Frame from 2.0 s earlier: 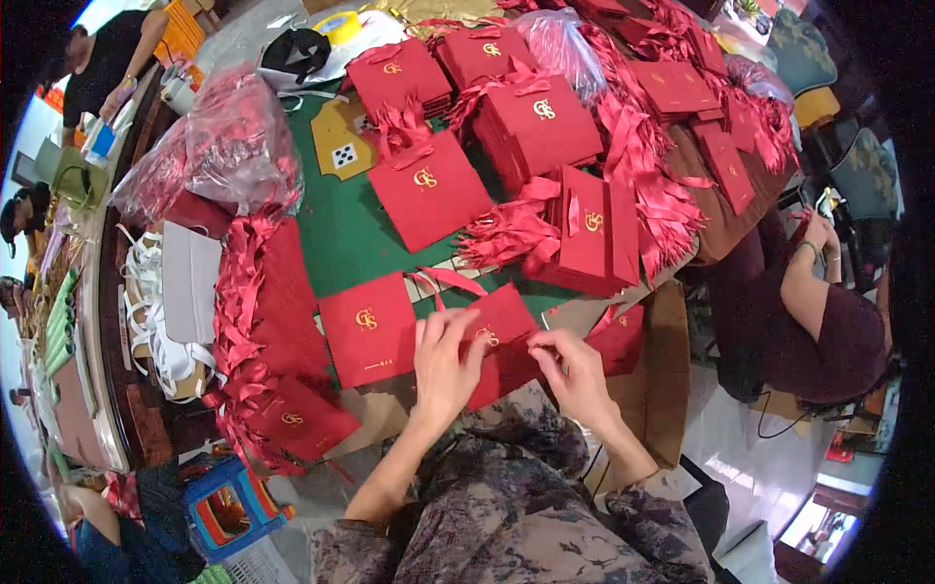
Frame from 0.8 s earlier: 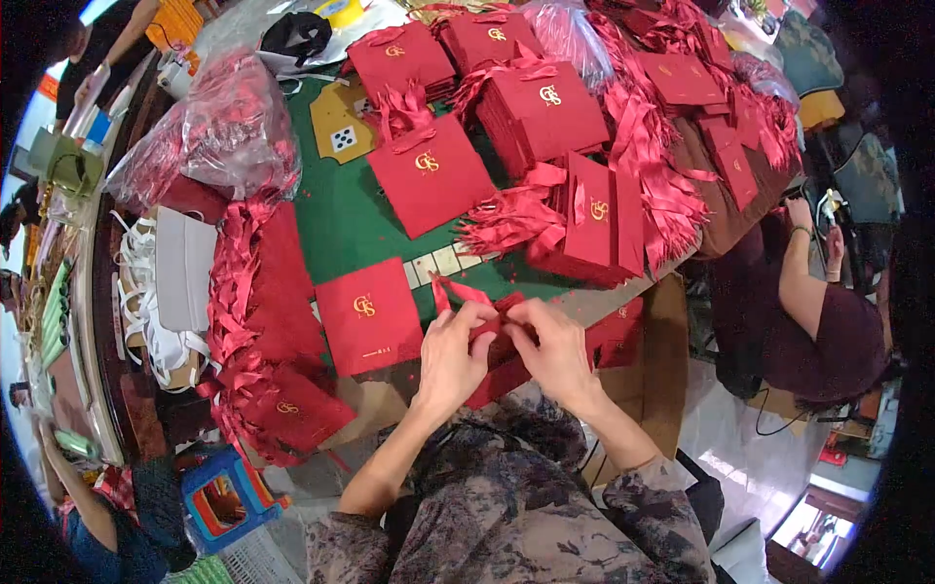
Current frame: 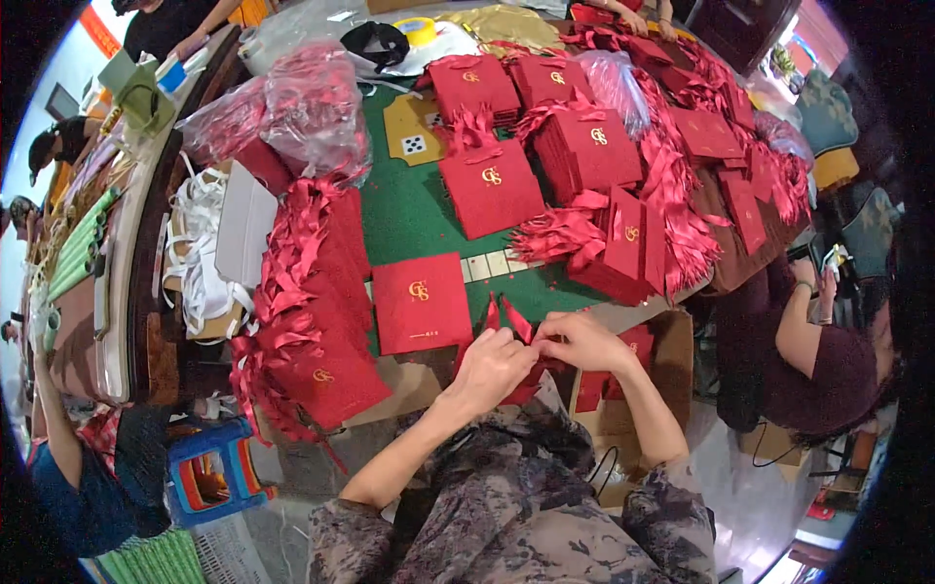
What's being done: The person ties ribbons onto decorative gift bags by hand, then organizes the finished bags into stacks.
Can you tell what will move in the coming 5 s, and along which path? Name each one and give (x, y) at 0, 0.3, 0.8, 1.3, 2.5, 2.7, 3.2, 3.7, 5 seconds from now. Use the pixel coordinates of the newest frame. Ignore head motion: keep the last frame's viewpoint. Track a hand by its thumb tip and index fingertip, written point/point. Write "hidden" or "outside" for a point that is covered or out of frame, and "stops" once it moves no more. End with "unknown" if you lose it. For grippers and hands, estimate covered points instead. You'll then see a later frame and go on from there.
red gift bag with gold logo: (508, 377) (506, 376) (505, 383) (505, 366) (503, 347) (502, 348) (505, 354) (509, 362) (518, 352)
red satin ribbon: (532, 347) (526, 344) (531, 354) (541, 346) (526, 338) (525, 349) (512, 343) (502, 353) (499, 344)
left hand: (527, 366)/(529, 356) (520, 365)/(521, 356) (522, 358)/(511, 348) (513, 329)/(501, 322) (542, 384)/(548, 356) (542, 388)/(545, 379) (479, 340)/(473, 318) (481, 339)/(482, 325) (494, 339)/(493, 335)
right hand: (537, 350)/(538, 345) (529, 346)/(529, 340) (535, 312)/(535, 314) (555, 370)/(565, 360) (573, 380)/(575, 369) (559, 390)/(559, 377) (554, 365)/(550, 352) (511, 349)/(514, 341) (502, 352)/(511, 346)

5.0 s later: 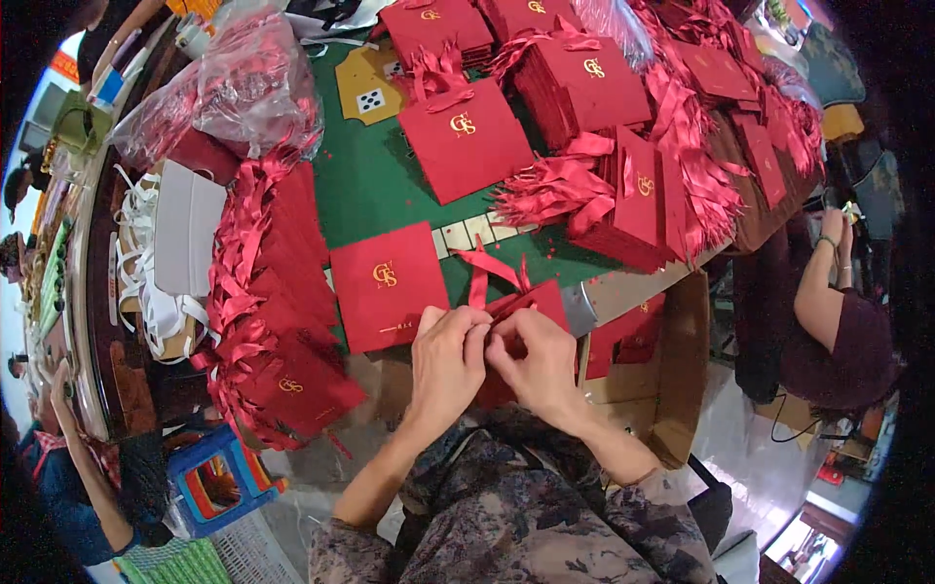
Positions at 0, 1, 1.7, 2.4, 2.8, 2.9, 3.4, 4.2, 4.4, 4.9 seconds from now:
red gift bag with gold logo: (514, 339) (517, 356) (527, 353) (532, 348) (534, 349) (529, 348) (528, 354) (518, 391) (511, 402) (433, 232)
red satin ribbon: (491, 330) (510, 344) (512, 351) (524, 330) (520, 334) (521, 334) (526, 326) (556, 295) (541, 298) (398, 137)
left hand: (483, 325)/(482, 320) (495, 340)/(497, 323) (492, 326)/(483, 314) (497, 293)/(484, 288) (499, 287)/(492, 283) (503, 288)/(499, 284) (515, 296)/(512, 291) (494, 392)/(476, 358) (489, 406)/(467, 367) (399, 242)/(377, 209)
right hand: (495, 339)/(505, 333) (524, 306)/(529, 297) (497, 305)/(504, 297) (555, 265)/(558, 260) (524, 275)/(527, 268) (525, 277)/(525, 269) (530, 283)/(523, 273) (579, 242)/(571, 241) (564, 241)/(558, 240) (577, 277)/(572, 258)

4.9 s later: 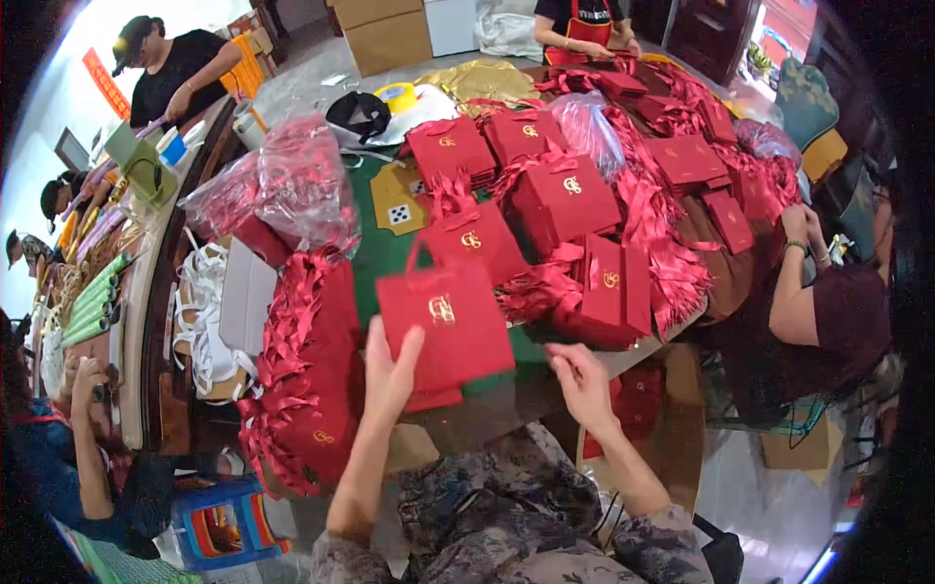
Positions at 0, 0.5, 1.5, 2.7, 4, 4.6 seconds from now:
red gift bag with gold logo: (444, 324) (476, 251) (469, 257) stops
red gift bag with gold logo: (424, 388) (424, 388) (424, 388) (411, 367) (513, 403) (502, 421)
red satin ribbon: (421, 255) (464, 208) (453, 226) stops
red satin ribbon: hidden hidden (651, 331) (603, 385) (607, 385) (611, 380)
left hand: (419, 331)/(403, 306) (457, 256)/(439, 249) (547, 393)/(550, 376) (419, 347)/(405, 321) (508, 396)/(511, 385) (519, 399)/(517, 387)
right hand: (557, 357)/(553, 343) (570, 403)/(566, 393) (656, 347)/(657, 339) (520, 403)/(519, 396) (520, 392)/(527, 384) (537, 378)/(540, 377)

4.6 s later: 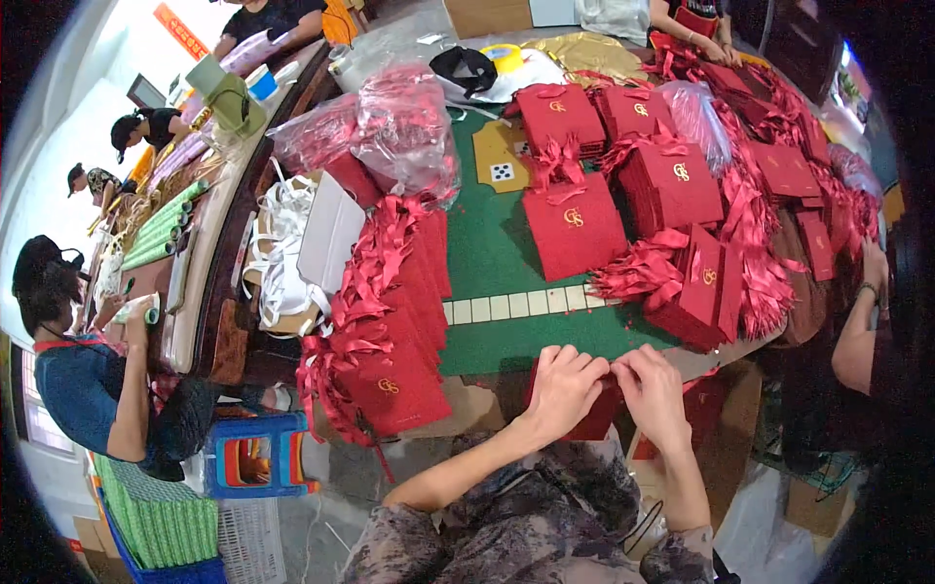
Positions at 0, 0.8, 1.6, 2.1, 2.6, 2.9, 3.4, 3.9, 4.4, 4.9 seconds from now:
red gift bag with gold logo: (581, 401) (582, 411) (549, 372) (538, 367) (538, 367) (538, 367) (543, 378) (556, 382) (562, 387) (565, 379)
red satin ribbon: (694, 383) (607, 380) (604, 382) (584, 365) (577, 356) (576, 351) (573, 351) (600, 361) (605, 365) (601, 372)
left hand: (600, 382)/(602, 369) (598, 394)/(595, 383) (557, 336)/(556, 314) (603, 398)/(603, 392) (602, 404)/(607, 390) (591, 391)/(592, 373) (518, 357)/(514, 336) (523, 358)/(525, 354) (528, 361)/(530, 358) (524, 365)/(527, 361)
right hand: (624, 365)/(626, 364) (612, 343)/(613, 343) (630, 424)/(635, 423) (622, 418)/(624, 404) (611, 402)/(616, 388) (608, 395)/(607, 383) (557, 378)/(557, 368) (549, 378)/(550, 369) (550, 381)/(553, 373) (537, 377)/(545, 368)

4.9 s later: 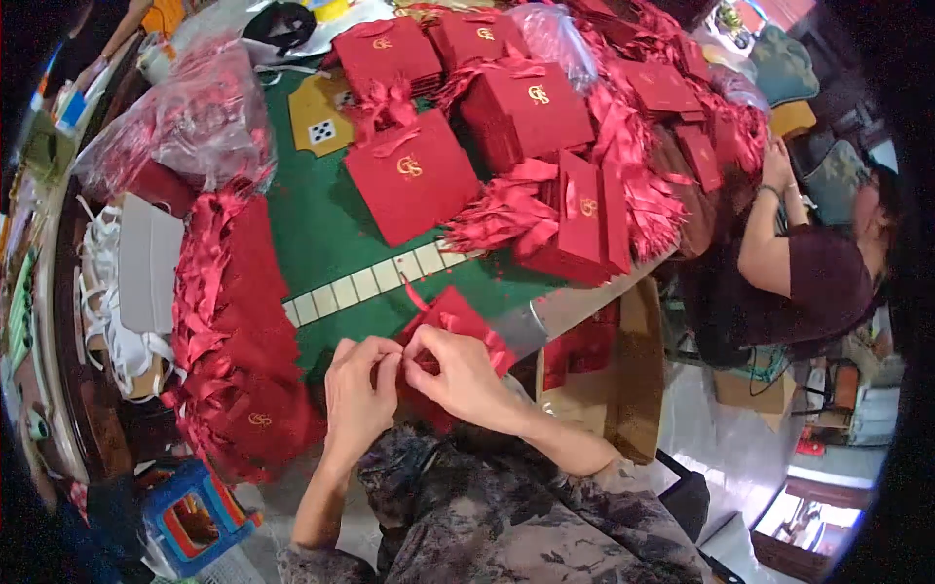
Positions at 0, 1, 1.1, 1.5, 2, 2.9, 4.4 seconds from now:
red gift bag with gold logo: (443, 358) (429, 395) (428, 397) (431, 400) (423, 399) (431, 400) (393, 396)
red satin ribbon: (482, 339) (442, 393) (441, 395) (445, 394) (444, 393) (438, 366) (447, 313)
left hand: (392, 354)/(393, 348) (393, 389)/(397, 382) (393, 389)/(398, 382) (397, 386)/(403, 379) (396, 388)/(404, 382) (408, 327)/(396, 308) (372, 416)/(352, 379)
right hand: (410, 363)/(417, 350) (403, 375)/(404, 371) (403, 377)/(402, 373) (407, 372)/(411, 368) (405, 371)/(406, 371) (437, 319)/(447, 310) (509, 301)/(505, 286)

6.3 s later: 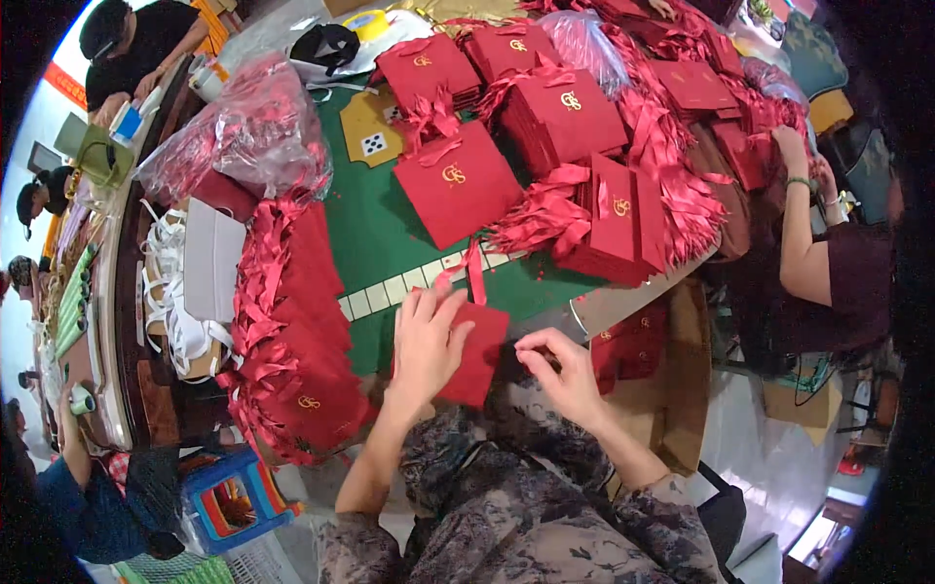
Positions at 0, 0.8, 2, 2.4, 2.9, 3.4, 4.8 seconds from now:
red gift bag with gold logo: (460, 352) (482, 366) (483, 377) (486, 383) (463, 350) (445, 344) (449, 349)
red satin ribbon: (470, 270) (461, 287) (478, 302) (481, 305) (448, 277) (438, 277) (433, 283)
red satin ribbon: (533, 352) (503, 338) (508, 342) (507, 338) (481, 329) (513, 336) (458, 320)
left hand: (471, 328)/(465, 300) (483, 344)/(481, 327) (501, 354)/(498, 349) (495, 360)/(494, 354) (454, 315)/(439, 307) (473, 331)/(466, 305) (414, 338)/(406, 321)
right hand: (524, 356)/(521, 349) (505, 338)/(508, 332) (512, 338)/(522, 332) (509, 303)/(514, 301) (508, 370)/(523, 350) (530, 357)/(540, 356) (462, 343)/(457, 332)

